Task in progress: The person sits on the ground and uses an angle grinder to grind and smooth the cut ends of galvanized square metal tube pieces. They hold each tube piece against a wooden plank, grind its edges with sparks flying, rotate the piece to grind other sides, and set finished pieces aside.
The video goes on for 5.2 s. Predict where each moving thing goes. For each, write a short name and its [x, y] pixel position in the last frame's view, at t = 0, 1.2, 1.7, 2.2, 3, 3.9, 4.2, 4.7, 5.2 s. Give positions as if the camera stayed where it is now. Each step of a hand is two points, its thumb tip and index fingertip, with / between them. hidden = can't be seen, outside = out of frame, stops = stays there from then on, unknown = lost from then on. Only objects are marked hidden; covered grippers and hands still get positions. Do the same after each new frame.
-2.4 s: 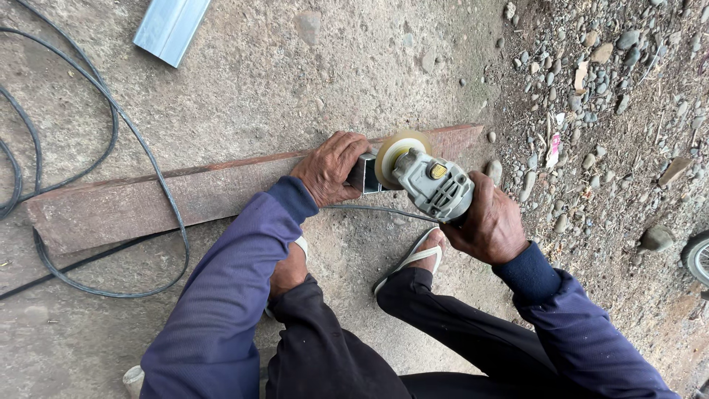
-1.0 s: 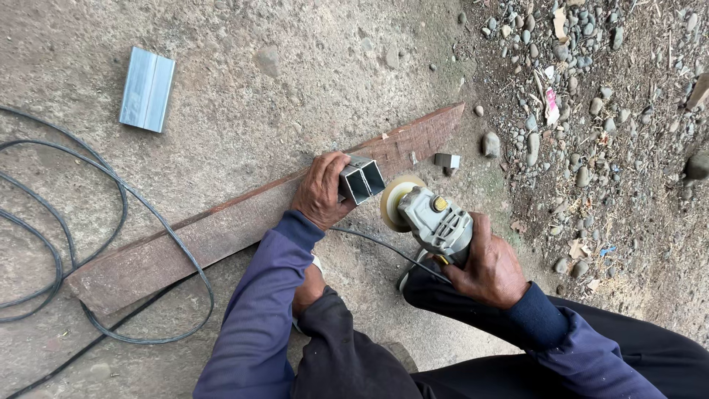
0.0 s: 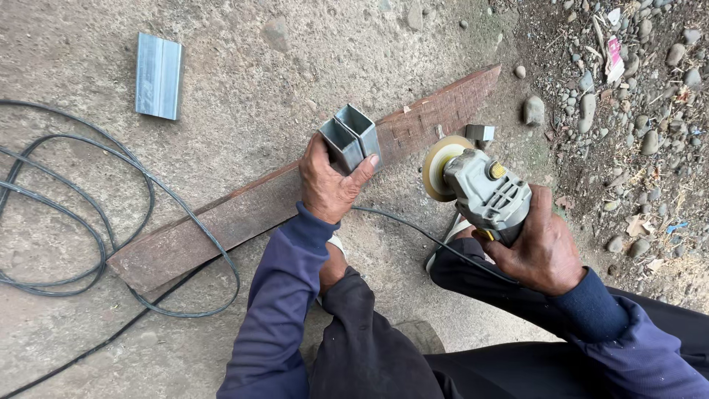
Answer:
gray and yellow angle grinder: [487, 195] [495, 211] [492, 207] [462, 216] [447, 206] [450, 213] [461, 210] stops
pair of galvanized square tubes: [351, 140] [330, 152] [349, 145] [379, 166] [378, 163] stops
left hand: [380, 158]/[345, 130] [326, 142]/[330, 122] [385, 146]/[353, 116] [398, 169]/[380, 122] [392, 168]/[380, 122] [390, 170]/[377, 124] [388, 171]/[375, 126] [400, 167]/[379, 127] [399, 163]/[384, 124]
right hand: [476, 237]/[520, 187] [480, 253]/[529, 211] [474, 246]/[522, 205] [468, 262]/[499, 212] [456, 250]/[485, 204] [460, 254]/[487, 203] [470, 254]/[498, 206] stops

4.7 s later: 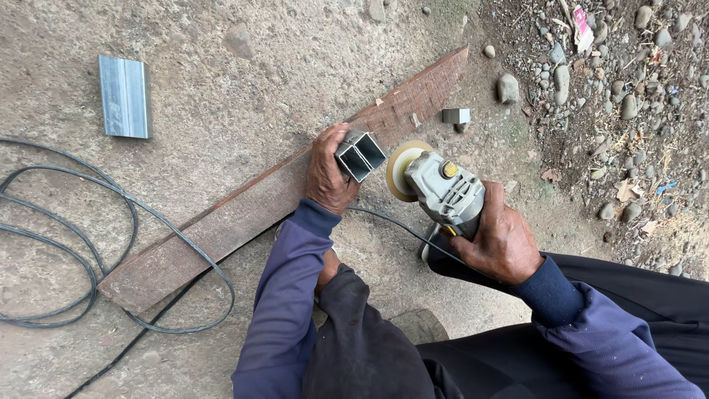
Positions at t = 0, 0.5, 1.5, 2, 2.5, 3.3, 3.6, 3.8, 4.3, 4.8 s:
gray and yellow angle grinder: [445, 194] [442, 193] [448, 190] [437, 197] [427, 200] [423, 201] [419, 201] [417, 200] [417, 203] [411, 198]
pair of galvanized square tubes: [359, 155] [359, 154] [336, 137] [352, 153] stops
left hand: [378, 157]/[350, 119] [375, 153]/[353, 116] [361, 144]/[324, 116] [367, 151]/[343, 117] [371, 154]/[343, 119] [377, 155]/[344, 118] [375, 161]/[344, 121] [378, 160]/[343, 120] [378, 158]/[343, 120] [381, 166]/[341, 122]
right hand: [460, 237]/[481, 187] [456, 238]/[477, 187] [453, 235]/[480, 186] [454, 239]/[474, 188] [446, 241]/[462, 185] [443, 243]/[459, 181] [443, 242]/[458, 180] [443, 244]/[458, 178] [441, 245]/[464, 174] [435, 238]/[457, 174]

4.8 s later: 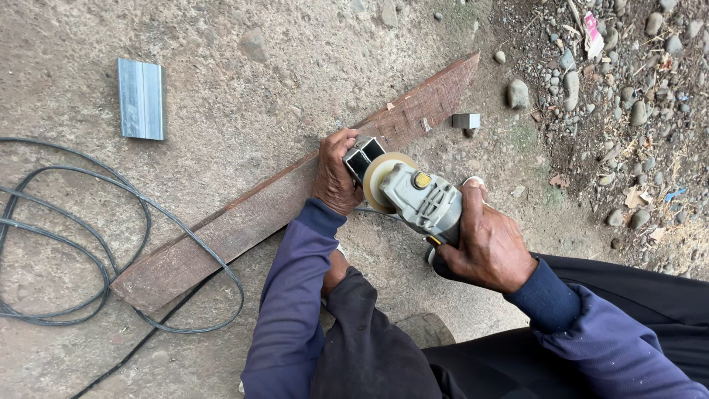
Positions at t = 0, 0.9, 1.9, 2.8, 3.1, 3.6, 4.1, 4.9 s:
gray and yellow angle grinder: [422, 203] [442, 197] [436, 186] [439, 189] [430, 174] [432, 166] [425, 160] [428, 151]
left hand: [393, 171]/[355, 128] [384, 160]/[357, 126] [377, 159]/[358, 129] [376, 159]/[358, 124] [378, 157]/[357, 123] [379, 156]/[359, 126] [384, 158]/[359, 125] [375, 156]/[358, 124]
right hand: [445, 243]/[469, 180] [460, 240]/[478, 186] [448, 231]/[470, 181] [456, 233]/[475, 183] [448, 219]/[469, 170] [446, 211]/[472, 164] [445, 205]/[467, 147] [445, 193]/[470, 143]

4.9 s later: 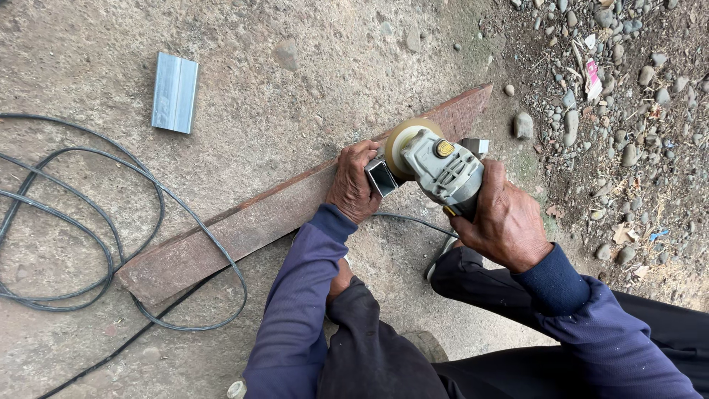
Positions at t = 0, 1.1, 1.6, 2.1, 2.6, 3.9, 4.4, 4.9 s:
gray and yellow angle grinder: [443, 172] [440, 168] [438, 169] [447, 165] [456, 223] [500, 201] [470, 208] [445, 227]
pair of galvanized square tubes: [382, 174] [382, 173] [382, 174] [385, 174] [386, 173] [369, 155] [359, 187] [340, 183]
left hand: [391, 172]/[382, 139] [399, 171]/[382, 139] [400, 171]/[380, 137] [396, 172]/[382, 136] [393, 174]/[382, 142] [392, 171]/[355, 147] [377, 201]/[341, 173] [336, 203]/[323, 178]
right hand: [455, 213]/[483, 168] [454, 211]/[481, 164] [454, 212]/[479, 163] [458, 209]/[487, 163] [470, 264]/[497, 218] [484, 246]/[526, 211] [463, 254]/[500, 211] [438, 263]/[451, 215]

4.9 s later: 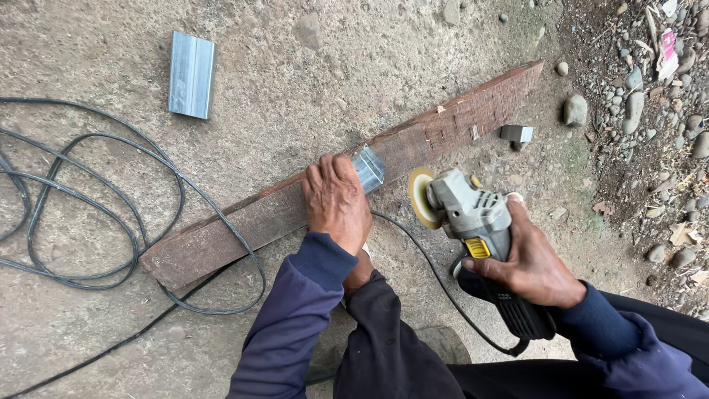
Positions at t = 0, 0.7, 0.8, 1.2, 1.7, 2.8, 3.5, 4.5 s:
gray and yellow angle grinder: [479, 225] [465, 228] [465, 228] [470, 229] [470, 229] [512, 213] [495, 221] [506, 215]
pair of galvanized square tubes: [363, 173] [369, 182] [370, 181] [374, 183] [377, 183] [369, 170] [376, 162] [350, 146]
left hand: [359, 194]/[345, 167] [361, 202]/[352, 163] [360, 202]/[351, 164] [361, 201]/[355, 162] [363, 198]/[362, 162] [384, 192]/[351, 162] [386, 179]/[356, 144] [380, 156]/[346, 129]
right hand: [468, 265]/[486, 211] [459, 271]/[469, 220] [459, 271]/[469, 221] [463, 273]/[477, 224] [464, 275]/[477, 217] [499, 261]/[511, 191] [486, 264]/[501, 205] [491, 261]/[509, 205]

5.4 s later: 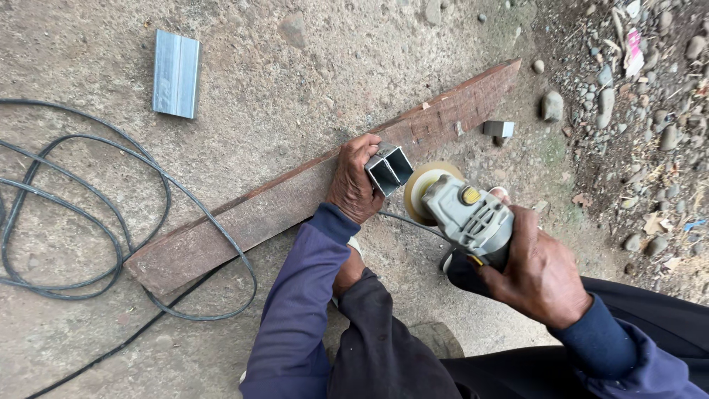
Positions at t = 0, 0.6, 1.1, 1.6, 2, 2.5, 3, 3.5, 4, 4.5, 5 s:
gray and yellow angle grinder: [469, 219] [451, 212] [449, 215] [453, 222] [451, 219] [448, 218] [472, 219] [466, 210] [462, 194] [456, 181] [473, 213]
left hand: [390, 174]/[381, 139] [397, 174]/[379, 138] [405, 178]/[377, 134] [401, 175]/[378, 136] [401, 173]/[379, 140] [411, 181]/[378, 139] [394, 170]/[380, 139] [394, 172]/[381, 141] [392, 170]/[380, 138] [403, 172]/[381, 140] [394, 173]/[381, 138]
right hand: [481, 264]/[509, 205] [473, 260]/[494, 197] [474, 262]/[492, 193] [477, 268]/[495, 196] [476, 267]/[495, 193] [473, 263]/[498, 189] [489, 267]/[510, 208] [484, 255]/[506, 195] [479, 241]/[501, 186] [473, 229]/[498, 174] [492, 259]/[514, 201]

